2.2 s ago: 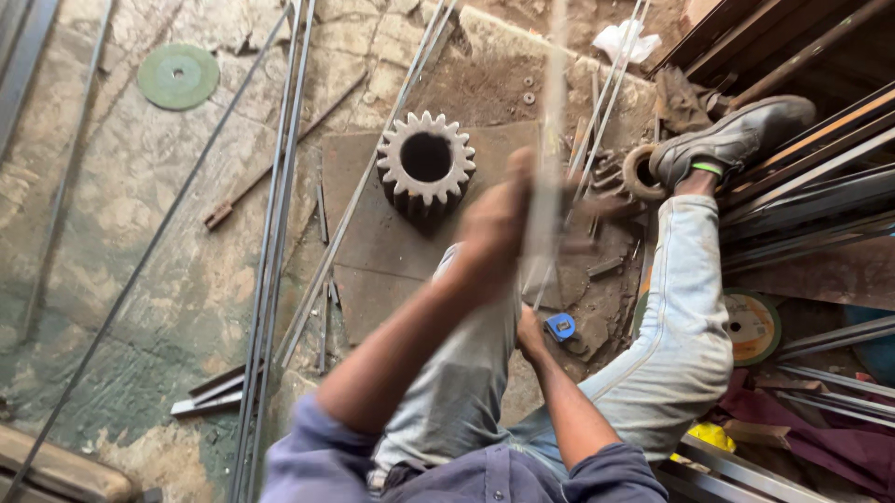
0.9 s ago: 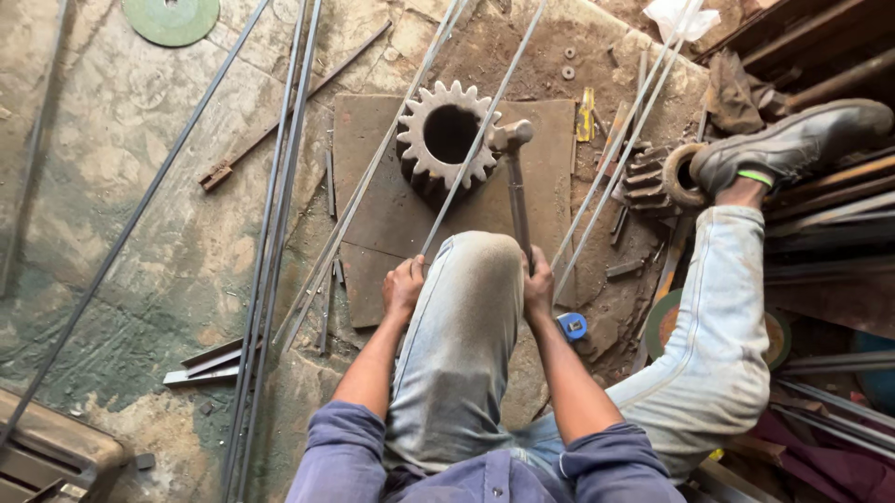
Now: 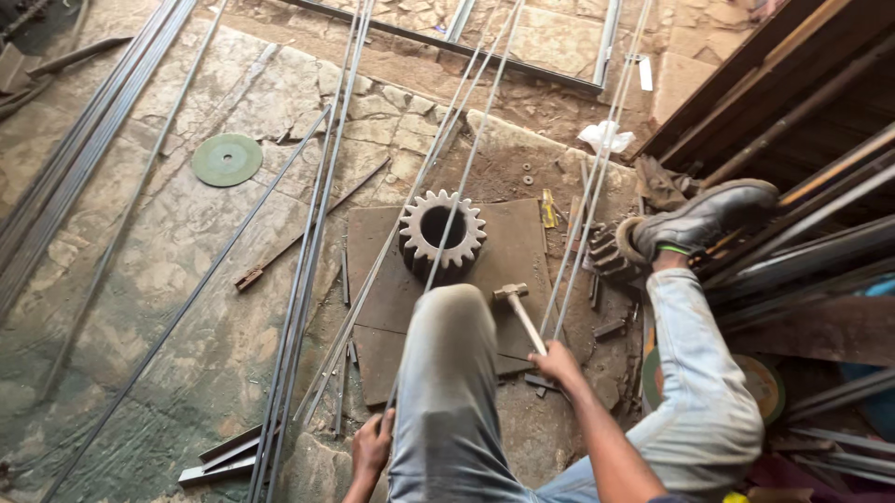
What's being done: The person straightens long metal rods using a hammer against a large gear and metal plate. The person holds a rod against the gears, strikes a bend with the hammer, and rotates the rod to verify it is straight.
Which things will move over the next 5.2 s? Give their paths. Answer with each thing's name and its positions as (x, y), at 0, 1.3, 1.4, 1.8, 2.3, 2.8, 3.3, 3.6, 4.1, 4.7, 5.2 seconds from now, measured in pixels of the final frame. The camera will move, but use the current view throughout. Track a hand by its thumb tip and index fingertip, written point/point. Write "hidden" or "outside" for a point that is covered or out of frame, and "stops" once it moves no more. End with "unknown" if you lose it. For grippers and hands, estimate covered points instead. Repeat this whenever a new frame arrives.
long thin square metal rod: (453, 210) (446, 228) (444, 228) (450, 183) (448, 158) (457, 151) (461, 163) (446, 177) (422, 220) (437, 213) (479, 108)
hammer: (523, 316) (521, 326) (523, 325) (514, 291) (503, 234) (513, 255) (539, 300) (550, 313) stops
left hand: (389, 408)/(390, 424) (385, 427)/(394, 447) (388, 411)/(397, 432) (397, 342)/(398, 354) (391, 334)/(392, 349) (396, 331)/(391, 344) (390, 328)/(375, 333) (362, 349)/(350, 355) (310, 440)/(298, 432) (327, 428)/(312, 415) (357, 381)/(332, 342)
right hand: (525, 353)/(536, 352) (534, 331)/(540, 320) (536, 330)/(540, 318) (522, 281)/(532, 271) (504, 235)/(514, 235) (508, 264)/(509, 261) (524, 304)/(510, 293) (526, 317)/(518, 306) (424, 233)/(438, 235) (434, 227)/(419, 241) (488, 95)/(453, 129)

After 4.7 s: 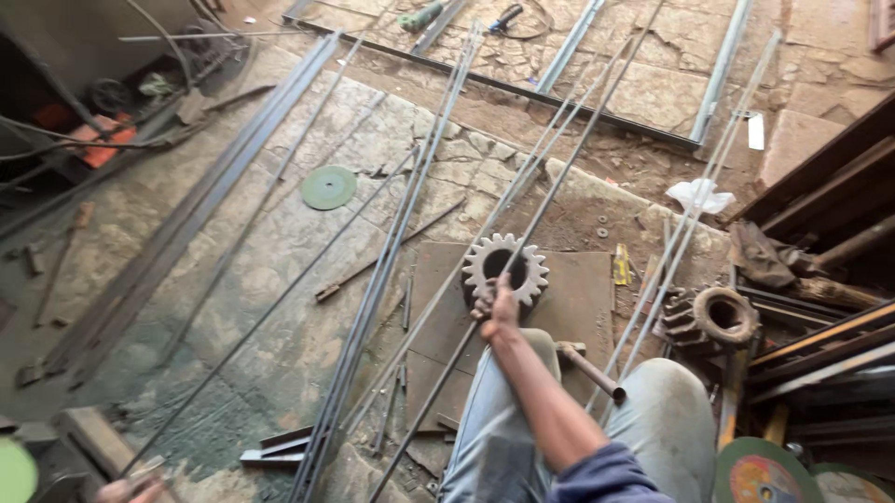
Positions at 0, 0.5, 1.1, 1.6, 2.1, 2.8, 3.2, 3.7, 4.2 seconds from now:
long thin square metal rod: (512, 263) (547, 186) (428, 204) (440, 336) (436, 304) (487, 268) (507, 247) (508, 253) (524, 233)
hammer: (587, 367) (587, 367) (587, 367) (587, 367) (587, 367) (571, 379) (567, 383) (573, 377) (585, 377)
left hand: (377, 441)/(367, 425) (409, 402)/(395, 362) (119, 402)/(120, 433) (184, 375)/(180, 373) (168, 382)/(160, 373) (442, 391)/(436, 380) (447, 384)/(440, 371) (423, 425)/(418, 417) (450, 367)/(446, 363)
right hand: (507, 274)/(491, 285) (557, 177)/(523, 200) (423, 214)/(402, 225) (445, 354)/(445, 320) (437, 321)/(445, 301) (527, 338)/(535, 329) (533, 416)/(542, 416) (541, 399)/(548, 405) (562, 397)/(558, 384)

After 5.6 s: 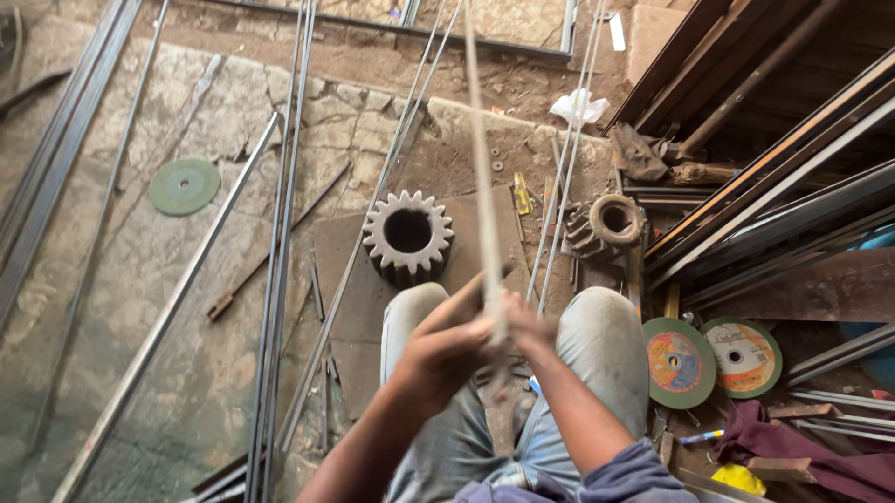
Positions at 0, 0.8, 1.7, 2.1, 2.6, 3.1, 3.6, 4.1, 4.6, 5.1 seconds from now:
long thin square metal rod: (482, 175) (544, 152) (405, 232) (418, 220) (428, 219) (431, 236) (428, 234) (464, 191) (561, 156) (565, 162)
hammer: hidden (478, 302) (490, 312) (483, 303) (458, 218) (463, 206) (478, 276) (472, 292) stops
left hand: (475, 329)/(497, 273) (567, 230)/(602, 162) (385, 345)/(389, 359) (403, 305)/(408, 320) (410, 297)/(413, 317) (405, 345)/(409, 364) (405, 359)/(398, 363) (446, 328)/(460, 330) (562, 196)/(603, 237) (564, 196)/(597, 238)
right hand: (493, 314)/(488, 293) (505, 294)/(505, 269) (506, 343)/(500, 317) (495, 328)/(487, 338) (468, 259)/(462, 257) (482, 256)/(477, 257) (506, 320)/(497, 324) (492, 331)/(477, 340) stops

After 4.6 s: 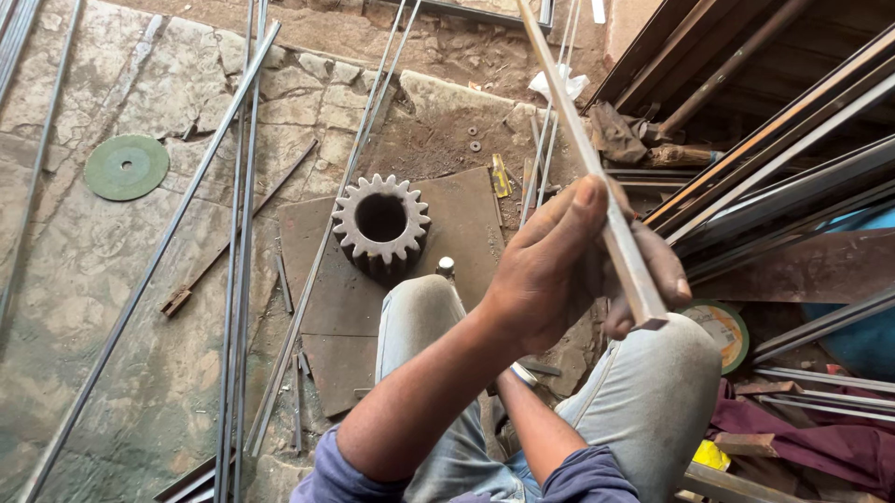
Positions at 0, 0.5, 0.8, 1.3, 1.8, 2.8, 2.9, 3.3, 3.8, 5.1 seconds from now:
long thin square metal rod: (580, 140) (581, 146) (476, 178) (392, 238) (389, 267) (383, 264) (378, 256) (382, 257) (367, 261) (376, 299)
hammer: (449, 279) (451, 281) (492, 326) (456, 250) (436, 189) (433, 238) (431, 241) hidden hidden (445, 179)
left hand: (579, 182)/(621, 224) (579, 182)/(611, 225) (464, 210)/(491, 230) (365, 363)/(370, 375) (355, 444)/(358, 451) (348, 437)/(356, 451) (348, 399)/(359, 422) (391, 279)/(382, 305) (369, 282)/(351, 292) outside
right hand: (478, 314)/(461, 321) (477, 314)/(459, 323) (474, 313)/(456, 324) (475, 285)/(470, 294) (442, 240)/(438, 240) (457, 273)/(458, 270) (456, 277)/(458, 271) (455, 284)/(458, 280) (452, 279)/(456, 286) (449, 229)/(441, 238)

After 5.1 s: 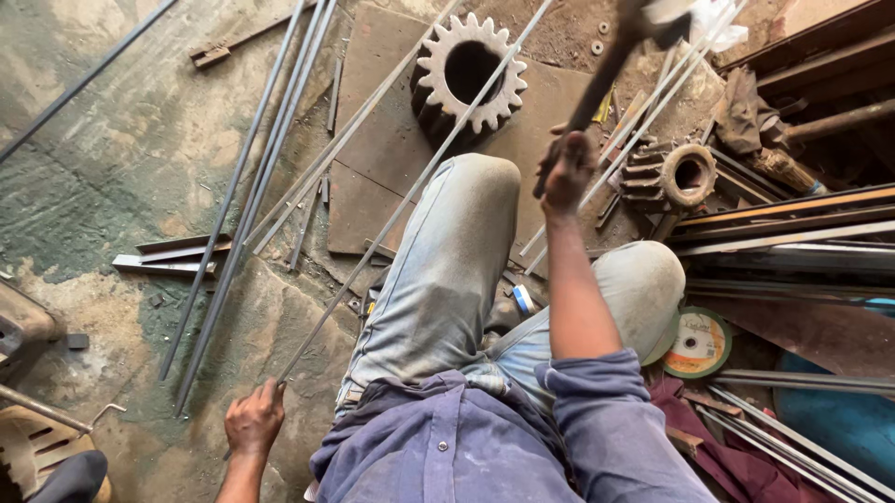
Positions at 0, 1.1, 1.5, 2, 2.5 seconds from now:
long thin square metal rod: (431, 168) (550, 134) (866, 244) outside (714, 208)
hammer: (604, 77) (515, 152) stops
left hand: (282, 387)/(273, 381) (474, 231)/(481, 235) (855, 190)/(866, 253) outside (704, 191)/(711, 224)
right hand: (572, 138)/(551, 142) (514, 207)/(517, 214) (521, 214)/(522, 222) stops

